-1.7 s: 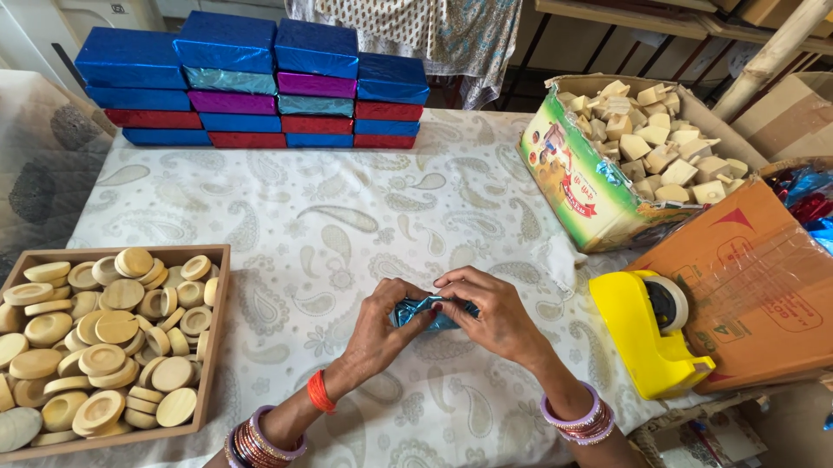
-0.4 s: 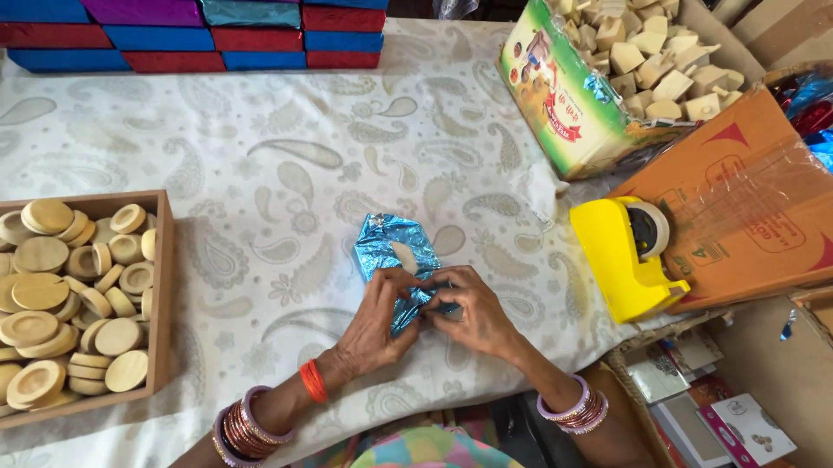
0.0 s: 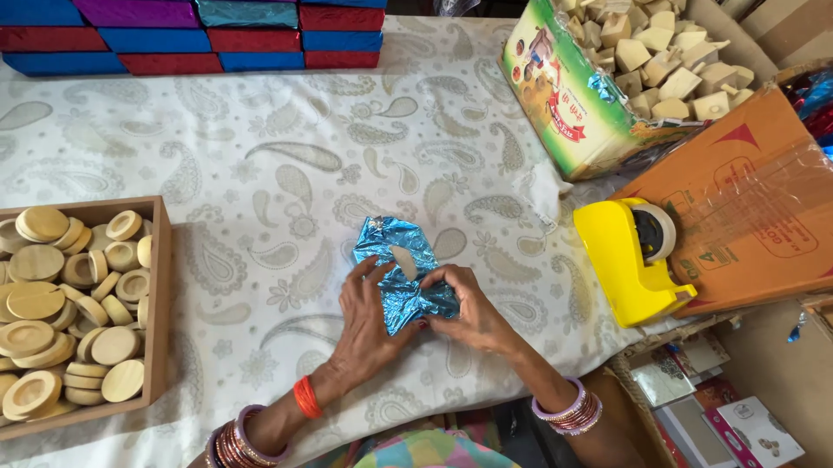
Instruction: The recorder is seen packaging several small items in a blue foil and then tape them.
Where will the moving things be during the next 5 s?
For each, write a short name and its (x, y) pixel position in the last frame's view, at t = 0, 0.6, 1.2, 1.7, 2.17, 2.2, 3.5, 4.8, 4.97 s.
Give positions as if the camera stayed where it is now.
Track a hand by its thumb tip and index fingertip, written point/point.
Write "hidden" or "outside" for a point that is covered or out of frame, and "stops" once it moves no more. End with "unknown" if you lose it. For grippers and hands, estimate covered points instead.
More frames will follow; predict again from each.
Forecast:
piece of clear tape: hidden hidden hidden hidden (682, 308) (678, 307) (444, 307) hidden hidden
left hand: (419, 325)/(388, 262) (409, 320)/(385, 266) (411, 319)/(388, 268) (413, 320)/(390, 270) (412, 318)/(391, 269) (411, 318)/(392, 270) (419, 319)/(396, 265) (412, 314)/(405, 271) (410, 314)/(408, 273)
right hand: (427, 325)/(423, 293) (509, 293)/(508, 271) (689, 292)/(681, 279) (692, 289)/(686, 279) (680, 315)/(696, 301) (678, 315)/(693, 302) (443, 320)/(432, 318) (425, 316)/(449, 270) (426, 314)/(441, 276)

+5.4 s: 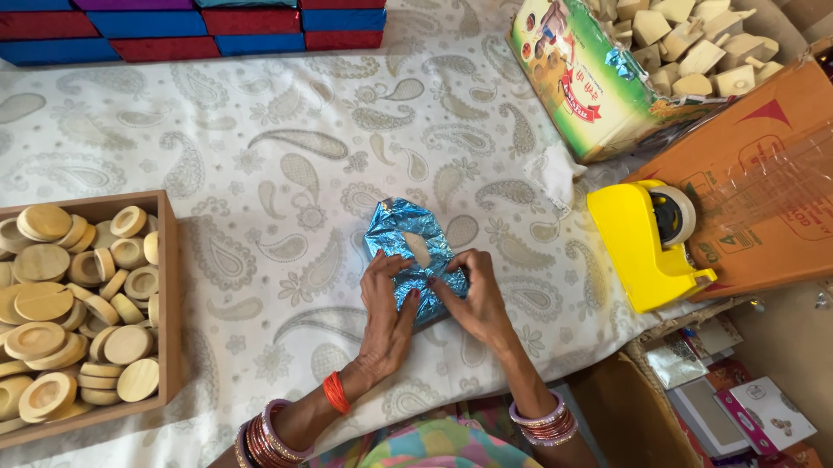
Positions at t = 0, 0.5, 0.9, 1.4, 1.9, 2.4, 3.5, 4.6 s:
small box wrapped in light blue foil: (415, 260) (411, 261) (407, 240) (423, 253) (413, 255) (434, 257) (438, 265) (435, 270)
left hand: (415, 295)/(408, 262) (382, 259)/(354, 225) (420, 297)/(404, 265) (354, 254)/(359, 220) (388, 230)/(405, 218) (415, 291)/(374, 240) (423, 292)/(438, 261) (423, 284)/(423, 236)
right hand: (434, 284)/(451, 272) (441, 261)/(441, 238) (443, 249)/(440, 218) (479, 277)/(496, 231) (419, 300)/(470, 235) (462, 273)/(478, 203) (462, 286)/(455, 257) (474, 272)/(447, 252)

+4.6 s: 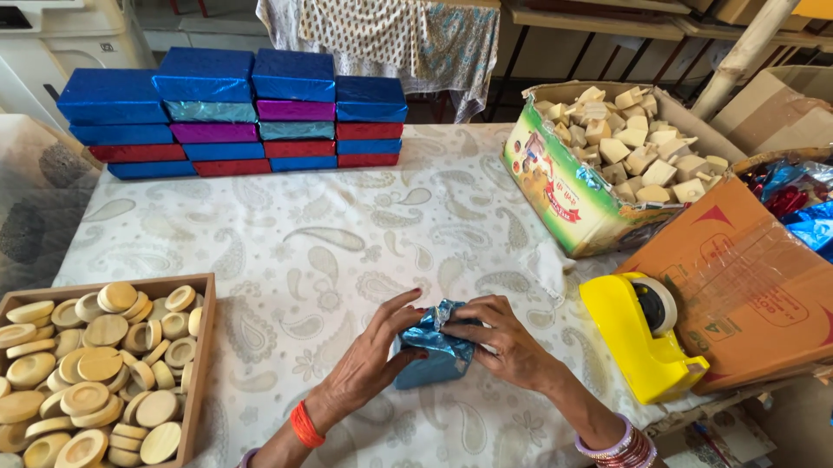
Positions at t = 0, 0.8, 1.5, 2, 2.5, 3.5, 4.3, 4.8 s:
left hand: (423, 357)/(424, 312) (416, 349)/(430, 309) (424, 354)/(433, 310) (425, 353)/(436, 316) (423, 353)/(435, 296) (428, 357)/(444, 321) (431, 366)/(441, 316) (445, 351)/(443, 312)
right hand: (473, 353)/(447, 331) (466, 353)/(447, 330) (472, 354)/(436, 328) (469, 353)/(431, 335) (474, 351)/(454, 320) (472, 356)/(449, 340) (448, 346)/(443, 337) (448, 343)/(444, 336)

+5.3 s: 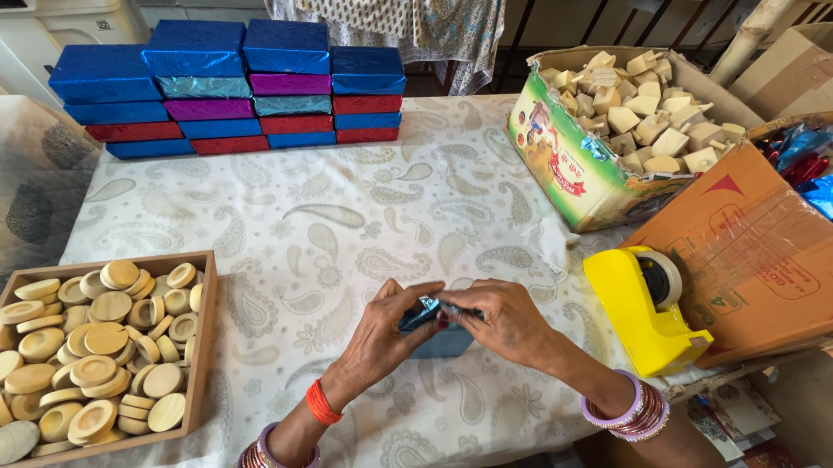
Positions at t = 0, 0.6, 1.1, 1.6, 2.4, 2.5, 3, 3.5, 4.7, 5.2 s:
small box wrapped in light blue foil: (437, 328) (443, 334) (437, 379) (434, 390) (424, 314) (425, 314) (424, 315) (424, 312) (423, 313) (422, 305)
left hand: (442, 331)/(442, 285) (446, 351)/(447, 303) (447, 450)/(453, 406) (421, 462)/(428, 412) (418, 363)/(423, 344) (418, 362)/(422, 344) (428, 355)/(423, 340) (439, 362)/(429, 324) (434, 355)/(427, 329) (430, 357)/(422, 341)
right hand: (450, 319)/(441, 297) (449, 332)/(455, 314) (466, 421)/(456, 408) (460, 436)/(452, 435) (444, 367)/(442, 360) (443, 367)/(443, 358) (446, 365)/(441, 357) (448, 351)/(468, 326) (444, 350)/(450, 331) (441, 330)/(447, 312)

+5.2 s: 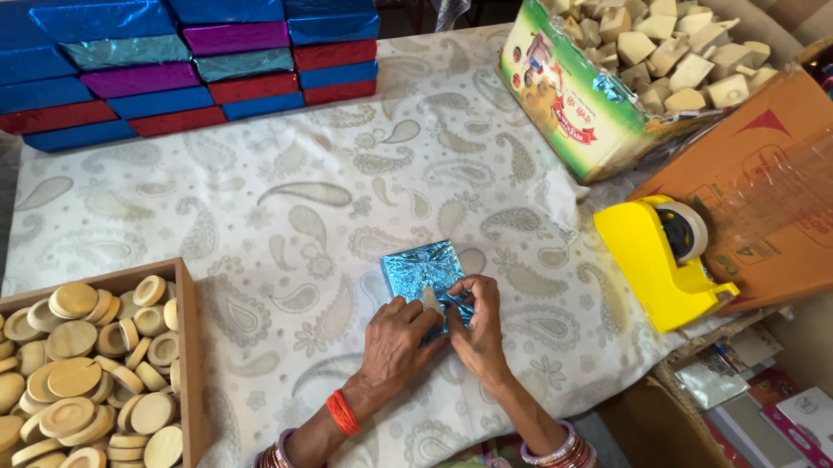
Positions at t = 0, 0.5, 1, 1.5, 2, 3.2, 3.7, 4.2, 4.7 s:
left hand: (443, 341)/(432, 325) (450, 340)/(446, 321) (450, 338)/(446, 311) (449, 339)/(444, 310) (450, 342)/(447, 299) (458, 344)/(437, 278) stops
right hand: (451, 310)/(456, 291) (480, 332)/(475, 314) (460, 357)/(455, 324) (472, 333)/(459, 313) (468, 333)/(446, 318) (471, 317)/(448, 309) (468, 316)/(449, 316) (477, 315)/(443, 303) (469, 315)/(447, 314)

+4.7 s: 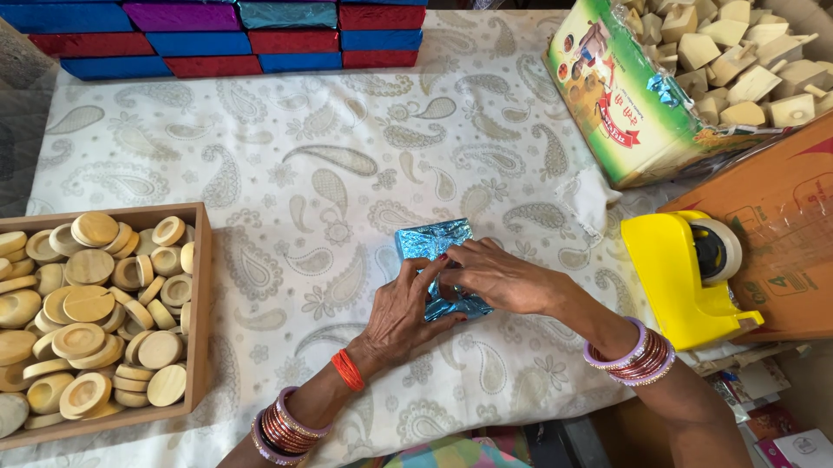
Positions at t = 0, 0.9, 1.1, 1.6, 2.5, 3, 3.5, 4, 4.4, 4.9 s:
left hand: (462, 323)/(443, 255) (463, 321)/(445, 256) (463, 322)/(447, 252) (461, 320)/(448, 280) (458, 318)/(450, 286) stops
right hand: (471, 295)/(449, 291) (474, 294)/(461, 296) (467, 300)/(455, 298) (476, 298)/(463, 294) (481, 301)/(458, 295) (488, 293)/(467, 285) (494, 309)/(494, 292) (474, 307)/(480, 297) (469, 307)/(459, 287) (460, 304)/(454, 281)

